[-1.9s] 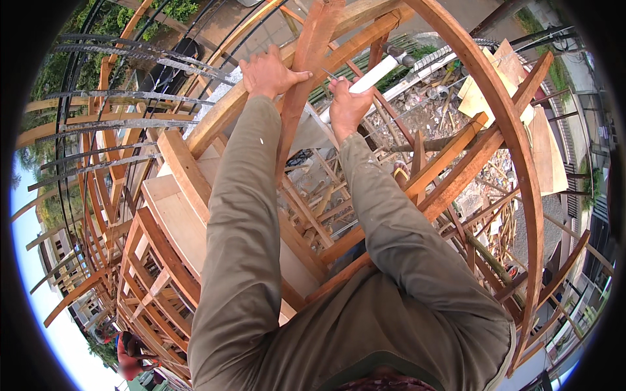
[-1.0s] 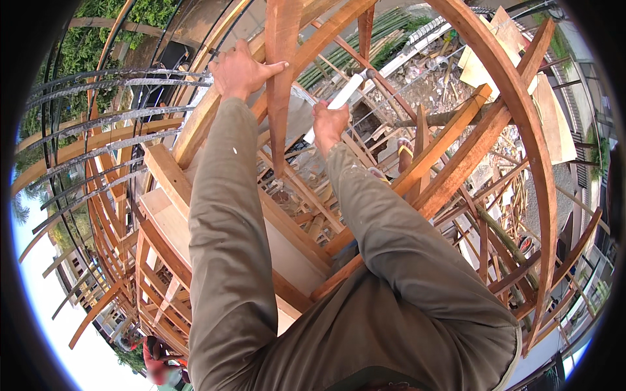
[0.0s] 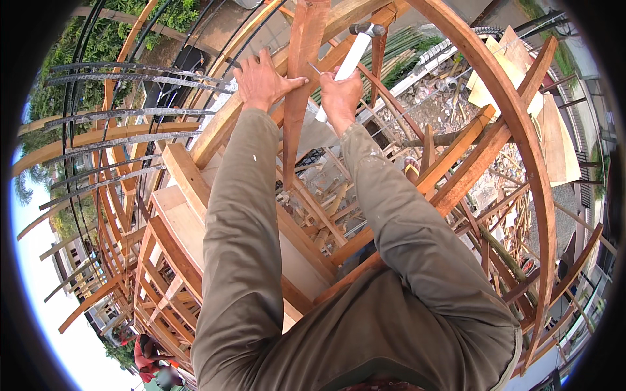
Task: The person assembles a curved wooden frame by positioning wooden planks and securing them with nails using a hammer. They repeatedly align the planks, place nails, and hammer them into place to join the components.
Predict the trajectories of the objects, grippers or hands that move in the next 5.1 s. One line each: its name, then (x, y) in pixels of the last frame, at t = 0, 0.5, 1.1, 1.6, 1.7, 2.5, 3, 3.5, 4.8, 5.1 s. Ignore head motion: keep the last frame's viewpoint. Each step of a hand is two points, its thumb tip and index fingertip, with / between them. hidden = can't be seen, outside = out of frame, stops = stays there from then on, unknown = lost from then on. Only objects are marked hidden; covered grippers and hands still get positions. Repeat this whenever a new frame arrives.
white-handled hammer: (351, 60) (353, 56) (362, 69) (372, 93) (367, 94) (366, 106) (356, 105) (348, 101) (335, 74) (332, 70)
steel nail: (315, 68) (316, 69) (326, 78) (331, 72) (330, 74) (328, 64) (330, 63) (329, 61) hidden hidden
left hand: (304, 82)/(264, 50) (311, 77)/(311, 81) (316, 63)/(321, 63) (320, 62)/(324, 62) (318, 63)/(323, 62) (316, 60)/(322, 60) (312, 58)/(319, 59) (312, 58)/(319, 58) (304, 82)/(261, 57) (308, 83)/(271, 62)
right hand: (325, 73)/(337, 71) (325, 73)/(338, 70) (338, 82)/(346, 82) (347, 99)/(352, 105) (344, 102)/(349, 108) (347, 113)/(343, 118) (338, 113)/(335, 116) (335, 112)/(332, 119) (321, 83)/(321, 96) (316, 81)/(315, 92)

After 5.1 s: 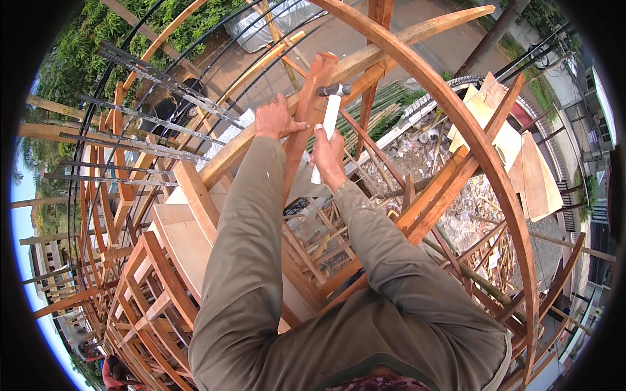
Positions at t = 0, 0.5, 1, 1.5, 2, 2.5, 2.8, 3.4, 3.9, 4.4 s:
white-handled hammer: (331, 115) (369, 156) (339, 147) (357, 163) (353, 160) (430, 161) (481, 251) (395, 185) (367, 144) (362, 130)
right hand: (318, 123)/(316, 133) (354, 152)/(345, 156) (332, 151)/(325, 159) (332, 154)/(326, 160) (332, 154)/(325, 162) (420, 176)/(411, 170) (467, 254)/(467, 253) (395, 197)/(396, 187) (357, 153)/(357, 145) (351, 145)/(352, 134)

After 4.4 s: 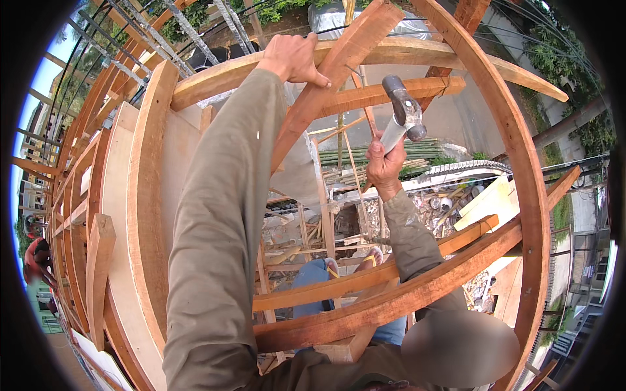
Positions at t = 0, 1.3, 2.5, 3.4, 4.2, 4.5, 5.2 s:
white-handled hammer: (394, 130) (418, 137) (435, 117) (385, 107) (450, 137) (442, 126) (450, 146)
right hand: (372, 141)/(380, 131) (389, 137)/(390, 128) (405, 140)/(401, 133) (382, 125)/(385, 122) (394, 137)/(392, 129) (395, 133)/(393, 130) (386, 131)/(386, 126)

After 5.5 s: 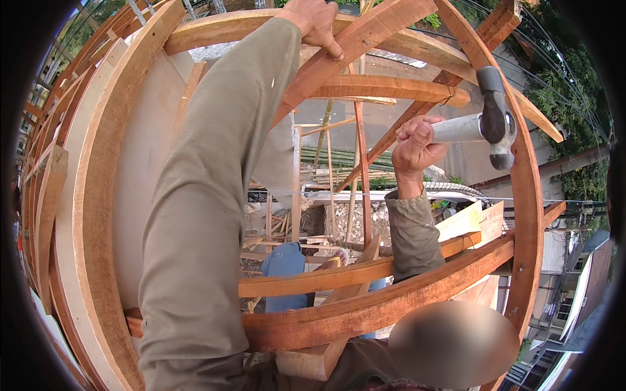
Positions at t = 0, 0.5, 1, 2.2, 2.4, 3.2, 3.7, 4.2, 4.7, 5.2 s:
white-handled hammer: (458, 129) (397, 98) (401, 93) (404, 107) (415, 155) (423, 285) (438, 337) (522, 294) (463, 132) (427, 162)
steel nail: hidden hidden hidden hidden hidden hidden (290, 160) (282, 150) (290, 166) (298, 143)
left hand: (341, 55)/(324, 15) (339, 59)/(323, 19) (341, 59)/(324, 19) (335, 57)/(318, 16) (339, 60)/(321, 20) (311, 71)/(297, 85) (284, 156)/(294, 154) (289, 150)/(290, 146) (278, 153)/(280, 155) (302, 134)/(302, 137)
right hand: (410, 124)/(414, 119) (390, 115)/(395, 117) (390, 102)/(397, 100) (391, 120)/(399, 122) (400, 166)/(398, 175) (411, 300)/(411, 304) (430, 367)/(432, 368) (522, 347)/(520, 333) (474, 176)/(471, 154) (456, 190)/(447, 168)

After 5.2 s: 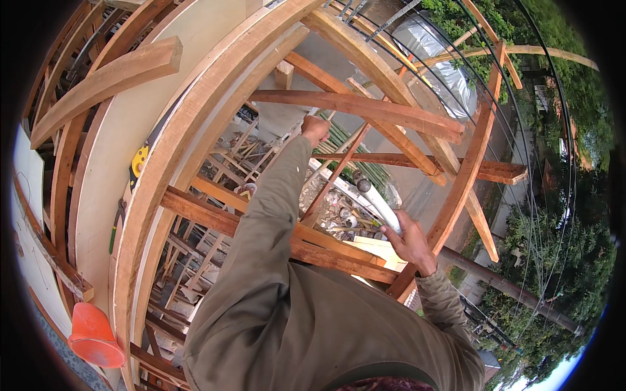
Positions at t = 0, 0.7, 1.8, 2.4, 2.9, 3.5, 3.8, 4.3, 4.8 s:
white-handled hammer: (380, 205) (381, 162) (324, 135) (316, 145) (329, 129) (327, 137) (331, 130) (334, 135) (305, 175)
steel nail: (320, 128) (334, 113) (340, 114) (339, 115) (340, 114) (329, 112) stops
left hand: (327, 123)/(325, 124) (336, 108)/(336, 107) (340, 111)/(341, 109) (340, 110)/(345, 109) (340, 110)/(344, 109) (314, 175)/(306, 166) (219, 221)/(202, 210) (208, 202)/(187, 203) (223, 199)/(191, 200)
right hand: (383, 228)/(388, 215) (391, 182)/(396, 169) (351, 142)/(323, 127) (352, 146)/(320, 136) (362, 134)/(334, 123) (358, 139)/(334, 125) (357, 136)/(339, 123) (351, 142)/(356, 132) (332, 170)/(330, 159)

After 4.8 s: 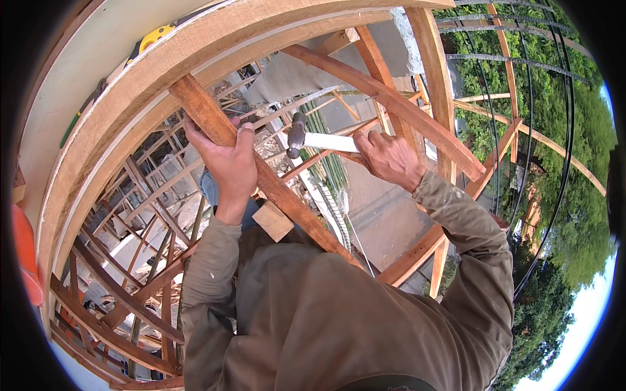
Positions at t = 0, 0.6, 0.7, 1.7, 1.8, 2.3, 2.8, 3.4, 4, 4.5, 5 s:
white-handled hammer: (331, 143) (334, 139) (328, 149) (363, 125) (377, 112) (366, 126) (385, 118) (353, 139) (328, 158) (377, 113) (370, 125)
right hand: (361, 150)/(365, 139) (360, 155)/(371, 144) (363, 155)/(373, 144) (384, 135)/(395, 130) (386, 125)/(397, 123) (384, 138)/(396, 132) (389, 133)/(401, 128) (369, 150)/(381, 140) (358, 156)/(373, 145) (386, 132)/(398, 128) (387, 138)/(398, 134)

